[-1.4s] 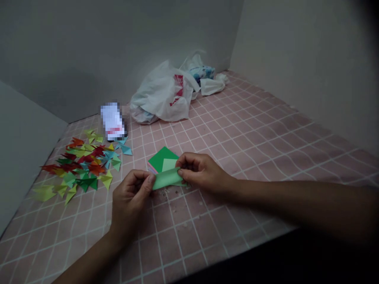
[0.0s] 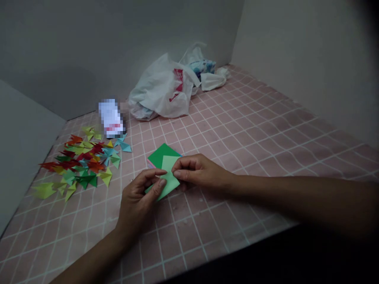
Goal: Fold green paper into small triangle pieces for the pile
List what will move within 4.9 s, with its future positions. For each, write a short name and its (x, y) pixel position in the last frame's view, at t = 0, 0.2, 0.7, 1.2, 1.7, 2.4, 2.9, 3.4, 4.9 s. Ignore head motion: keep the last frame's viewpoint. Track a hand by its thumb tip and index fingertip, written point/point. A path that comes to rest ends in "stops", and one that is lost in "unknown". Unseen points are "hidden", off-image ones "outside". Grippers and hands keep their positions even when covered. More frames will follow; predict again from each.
light green folded paper: (166, 185) (167, 185) (167, 185) (167, 184) (168, 186) (168, 188) (168, 185) (166, 177) (169, 184)
left hand: (164, 181)/(165, 175) (163, 180)/(165, 175) (164, 181)/(166, 177) (164, 181)/(166, 176) (165, 181)/(168, 177) (165, 183)/(168, 181) (165, 183)/(163, 170) (157, 177)/(154, 170) (164, 186)/(168, 177)
right hand: (172, 176)/(176, 179) (172, 174)/(178, 180) (172, 175)/(177, 180) (173, 174)/(177, 180) (174, 178)/(177, 182) (174, 181)/(177, 186) (176, 177)/(180, 182) (176, 168)/(181, 174) (179, 178)/(174, 186)

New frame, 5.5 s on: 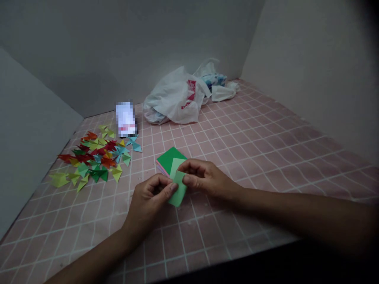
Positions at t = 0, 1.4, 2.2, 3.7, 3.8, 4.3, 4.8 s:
light green folded paper: (178, 189) (178, 178) (184, 189) (176, 183) (177, 183) (179, 182) (175, 175)
left hand: (177, 184)/(174, 193) (175, 184)/(170, 194) (185, 192)/(182, 197) (175, 180)/(170, 193) (172, 178)/(171, 192) (173, 177)/(170, 195) (166, 170)/(162, 188)
right hand: (179, 179)/(180, 178) (175, 188)/(183, 192) (179, 182)/(193, 192) (179, 177)/(188, 188) (180, 176)/(191, 189) (179, 177)/(185, 182) (185, 159)/(189, 166)

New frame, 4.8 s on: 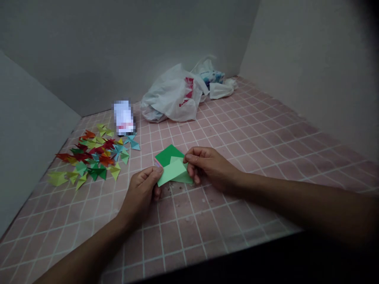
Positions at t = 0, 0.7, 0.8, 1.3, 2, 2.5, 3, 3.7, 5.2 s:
light green folded paper: (172, 172) (173, 179) (173, 180) (174, 182) (177, 181) (177, 172) (176, 182) (178, 198) (175, 189)
left hand: (163, 167)/(159, 185) (170, 173)/(164, 189) (171, 173)/(163, 187) (180, 181)/(169, 191) (175, 175)/(166, 192) (169, 172)/(164, 193) (177, 177)/(167, 189) (180, 186)/(174, 196) (175, 181)/(170, 180)
right hand: (183, 156)/(186, 162) (179, 170)/(189, 179) (179, 170)/(189, 179) (177, 177)/(191, 182) (180, 170)/(191, 179) (183, 163)/(193, 173) (178, 161)/(185, 176) (177, 183)/(185, 188) (180, 183)/(175, 176)

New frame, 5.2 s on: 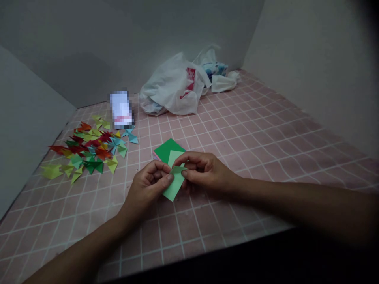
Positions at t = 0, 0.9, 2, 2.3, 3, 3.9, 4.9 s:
left hand: (175, 175)/(169, 174) (174, 177)/(170, 174) (170, 173)/(169, 170) (169, 172)/(169, 171) (170, 170)/(169, 167) (167, 174)/(173, 170) (172, 168)/(171, 177)
right hand: (180, 177)/(175, 170) (181, 176)/(182, 170) (185, 178)/(181, 180) (185, 178)/(182, 183) (180, 173)/(183, 175) (179, 168)/(181, 169) (178, 168)/(182, 171)

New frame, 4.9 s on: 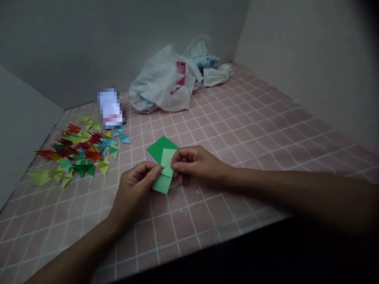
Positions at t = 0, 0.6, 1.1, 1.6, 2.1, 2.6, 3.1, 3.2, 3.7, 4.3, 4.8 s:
right hand: (170, 167)/(174, 169) (171, 165)/(174, 167) (171, 169)/(172, 169) (173, 172)/(175, 172) (170, 170)/(173, 172) (169, 173)/(175, 178) (171, 171)/(173, 171) (170, 169)/(174, 167) (169, 169)/(171, 164) (170, 169)/(175, 170) (171, 165)/(174, 166)

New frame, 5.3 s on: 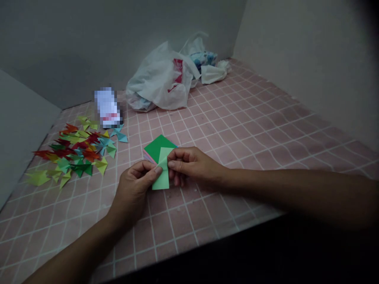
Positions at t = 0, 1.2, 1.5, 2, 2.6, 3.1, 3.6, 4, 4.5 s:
left hand: (163, 169)/(158, 176) (160, 170)/(158, 164) (160, 169)/(157, 167) (161, 169)/(159, 168) (161, 166)/(163, 175) (162, 169)/(162, 176) (159, 167)/(158, 175) (156, 165)/(156, 172) (160, 167)/(157, 174)
right hand: (165, 164)/(170, 169) (167, 161)/(172, 166) (167, 162)/(171, 166) (166, 163)/(171, 168) (167, 167)/(170, 171) (167, 167)/(169, 172) (166, 163)/(169, 169) (165, 171)/(171, 177) (167, 171)/(173, 176)

